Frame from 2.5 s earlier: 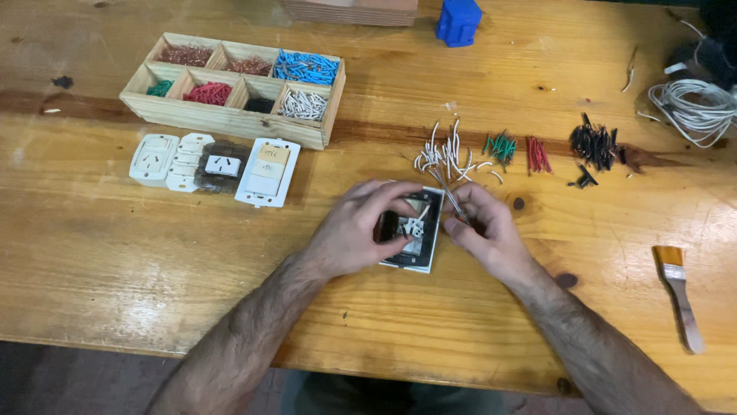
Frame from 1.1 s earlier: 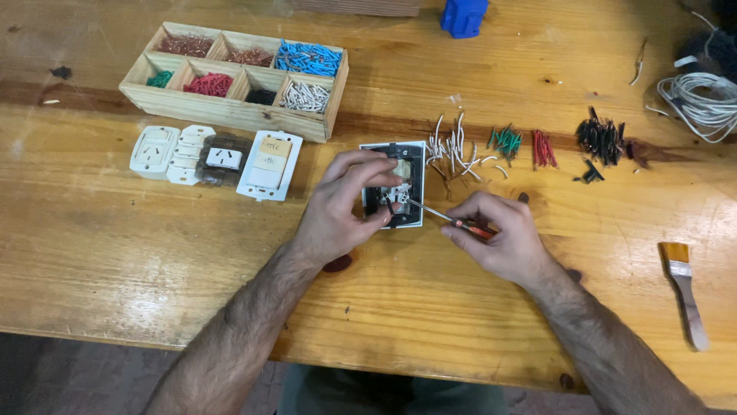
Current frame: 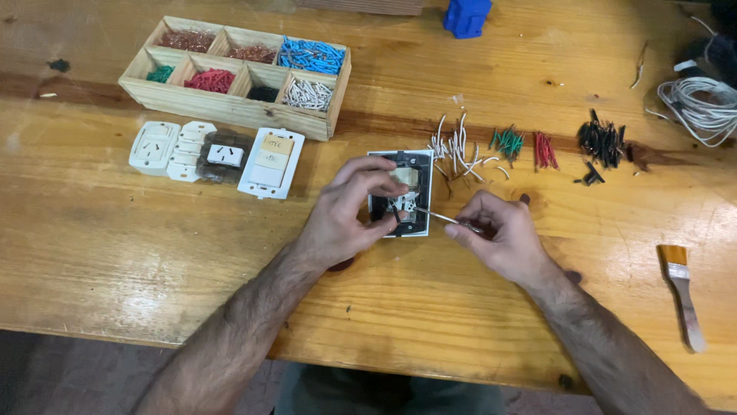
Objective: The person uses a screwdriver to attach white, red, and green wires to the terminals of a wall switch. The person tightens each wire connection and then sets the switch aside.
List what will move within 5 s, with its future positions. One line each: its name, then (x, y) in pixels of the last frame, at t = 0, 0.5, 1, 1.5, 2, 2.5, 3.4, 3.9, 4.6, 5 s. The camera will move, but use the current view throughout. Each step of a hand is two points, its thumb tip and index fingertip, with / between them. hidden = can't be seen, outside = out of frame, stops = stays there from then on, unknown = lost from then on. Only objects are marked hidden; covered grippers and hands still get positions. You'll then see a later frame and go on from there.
black and white wall switch: (400, 194) (399, 194) (398, 193) (400, 196) (396, 190) (400, 193) (407, 197) (410, 197) (410, 199) (415, 203)
orange-handled screwdriver: (463, 225) (455, 223) (452, 225) (460, 226) (465, 221) (473, 219) (505, 220) (499, 224) stops
left hand: (403, 210)/(400, 190) (404, 211)/(395, 193) (402, 210)/(396, 194) (405, 212)/(396, 194) (396, 205)/(380, 181) (399, 204)/(380, 178) (403, 205)/(378, 184) (406, 206)/(384, 192) (408, 205)/(382, 200) (416, 208)/(387, 199)
right hand: (449, 232)/(458, 224) (450, 227)/(458, 234) (452, 227)/(456, 236) (454, 217)/(459, 242) (454, 231)/(463, 214) (455, 230)/(463, 216) (451, 238)/(460, 228) (444, 239)/(462, 243) (451, 232)/(459, 251) (466, 218)/(470, 242)

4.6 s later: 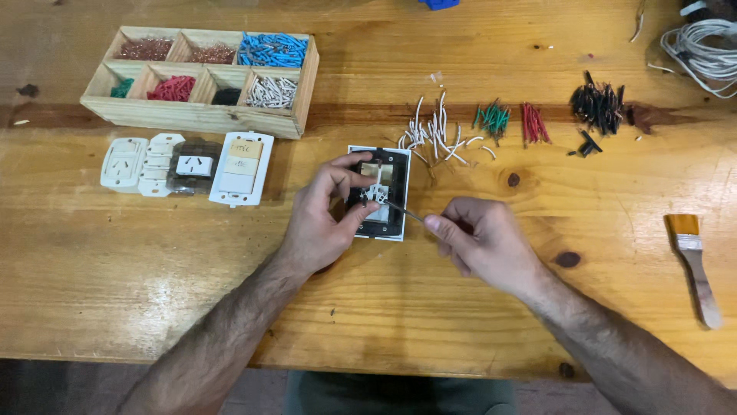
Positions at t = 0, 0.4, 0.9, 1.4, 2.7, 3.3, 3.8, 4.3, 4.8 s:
black and white wall switch: (377, 194) (382, 198) (388, 224) (391, 232) stops
orange-handled screwdriver: (432, 224) (440, 220) (450, 203) stops
short white wire: (379, 175) (382, 178) (395, 194) (400, 203) stops
short red wire: hidden hidden hidden hidden (518, 103) (448, 254) (438, 267) (435, 246) (433, 224)
left hand: (378, 200)/(348, 198) (386, 202)/(353, 197) (390, 229)/(379, 201) (396, 235)/(383, 205) (382, 221)/(385, 178) (370, 198)/(366, 169) (394, 246)/(390, 213) (398, 248)/(396, 218) (410, 250)/(397, 228)
right hand: (428, 223)/(440, 241) (446, 205)/(452, 230) (459, 196)/(475, 194) (487, 163)/(497, 162) (526, 128)/(533, 126) (471, 167)/(468, 164) (433, 279)/(433, 267) (448, 221)/(438, 213) (433, 225)/(438, 210)

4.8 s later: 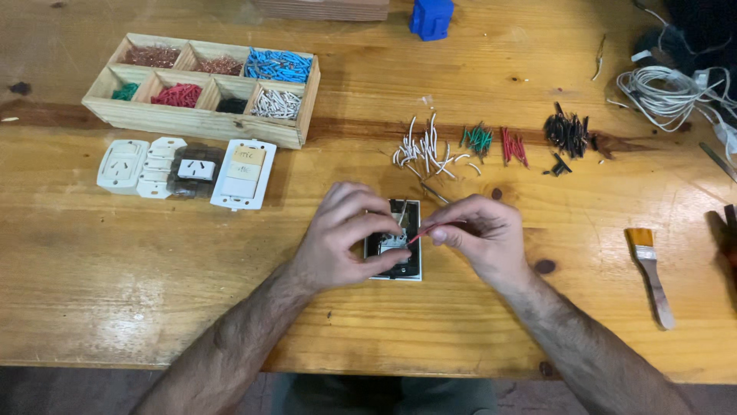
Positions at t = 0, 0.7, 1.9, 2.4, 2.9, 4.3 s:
left hand: (411, 252)/(399, 231) (409, 255)/(411, 252) (393, 250)/(390, 225) (394, 251)/(391, 227) (400, 250)/(399, 215) (394, 226)/(392, 223)
right hand: (429, 232)/(433, 218) (424, 245)/(423, 236) (413, 232)/(419, 231) (415, 231)/(420, 228) (420, 232)/(423, 226) (420, 242)/(416, 245)

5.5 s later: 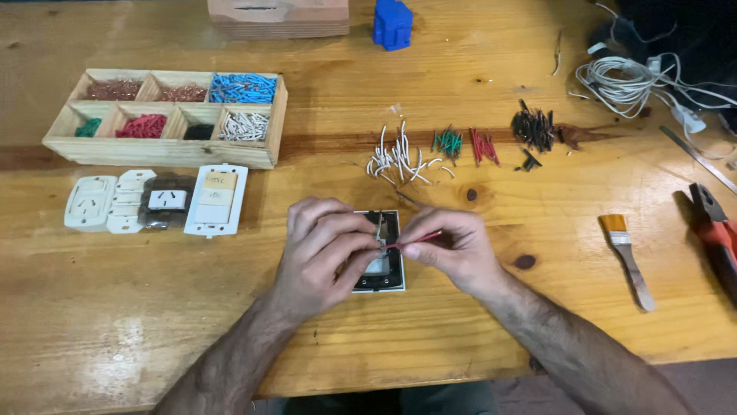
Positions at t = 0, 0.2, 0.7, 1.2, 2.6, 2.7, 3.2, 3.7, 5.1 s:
black and white wall switch: (375, 251) (375, 251) (373, 252) (371, 253) (367, 247) (362, 239) (351, 229) stops
orange-handled screwdriver: (421, 206) (421, 206) (421, 206) (421, 206) (457, 217) (459, 218) (422, 228) (410, 236) (409, 236)
short white wire: (379, 225) (379, 225) (379, 225) (379, 225) (370, 221) (362, 214) (348, 202) stops
short red wire: (415, 240) (444, 220) (400, 236) (394, 237) (380, 249) (371, 240) (360, 232) stops
left hand: (378, 248)/(373, 243) (369, 250)/(360, 207) (373, 261)/(370, 237) (371, 261)/(367, 238) (371, 253)/(365, 235) (369, 247)/(360, 225) (352, 233)/(346, 213) (352, 235)/(347, 215) (355, 235)/(349, 218)
right hand: (401, 249)/(403, 239) (417, 233)/(420, 225) (397, 247)/(403, 204) (399, 238)/(392, 208) (441, 237)/(447, 201) (445, 234)/(457, 206) (430, 241)/(422, 225) (412, 255)/(411, 234) (405, 238)/(413, 241)

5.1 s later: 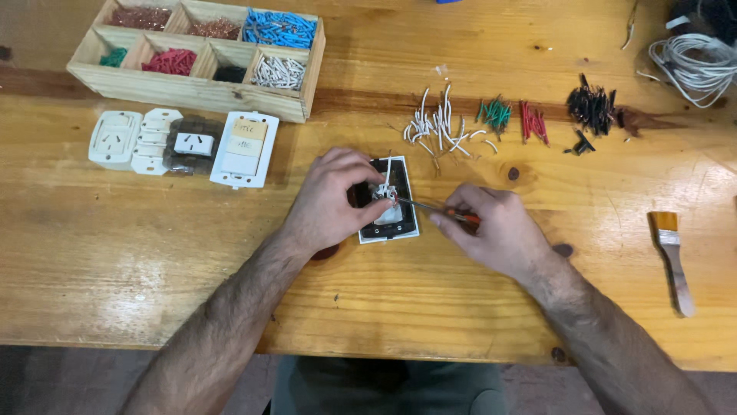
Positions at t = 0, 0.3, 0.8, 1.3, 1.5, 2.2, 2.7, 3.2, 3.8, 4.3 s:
black and white wall switch: (385, 199) (384, 201) (386, 207) (410, 234) (410, 235) (389, 212) stops
orange-handled screwdriver: (444, 210) (444, 210) (487, 174) (454, 201) (455, 200) (467, 206) (453, 210) (450, 213) stops
short white wire: (388, 172) (387, 174) (395, 182) (426, 212) (426, 213) (399, 185) stops
short red wire: (393, 203) (393, 204) (381, 210) (400, 235) (400, 235) (387, 212) (391, 215) stops
left hand: (387, 203)/(383, 185) (387, 204)/(382, 186) (387, 210)/(392, 189) (408, 231)/(419, 217) (410, 233)/(423, 222) (395, 225)/(392, 200) stops
right hand: (439, 212)/(447, 216) (438, 211)/(445, 217) (461, 203)/(465, 195) (420, 220)/(418, 206) (422, 223)/(424, 214) (469, 223)/(470, 211) (451, 224)/(455, 216) (443, 226)/(450, 213) (437, 227)/(451, 214) (433, 231)/(450, 211)

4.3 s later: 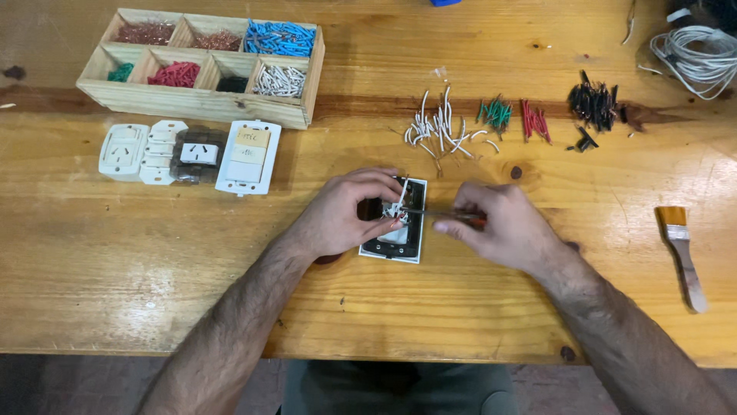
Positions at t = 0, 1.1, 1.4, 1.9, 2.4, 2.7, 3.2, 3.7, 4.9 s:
black and white wall switch: (394, 219) (410, 229) (415, 234) (414, 239) stops
orange-handled screwdriver: (451, 216) (470, 182) (458, 193) (496, 170) (440, 137) (532, 111) (511, 115) (556, 106) (430, 172)
short white wire: (403, 191) (423, 203) (432, 210) (449, 184) hidden hidden hidden hidden hidden
short red wire: (397, 220) (420, 231) (428, 236) (424, 246) (423, 247) (422, 245) (418, 251) (422, 246) (422, 246)
short green wire: hidden hidden hidden hidden hidden hidden hidden (508, 114) (401, 189)
left hand: (403, 225)/(399, 206) (418, 235)/(412, 213) (425, 241)/(421, 219) (417, 260)/(428, 220) (409, 266)/(431, 222) (412, 266)/(431, 226) (414, 258)/(432, 226) (402, 249)/(433, 214) (390, 180)/(390, 173)
right hand: (438, 232)/(454, 212) (444, 201)/(448, 180) (429, 209)/(432, 203) (455, 170)/(457, 176) (443, 138)/(428, 129) (512, 115)/(514, 101) (495, 124)/(513, 109) (509, 113)/(508, 107) (429, 182)/(427, 163)

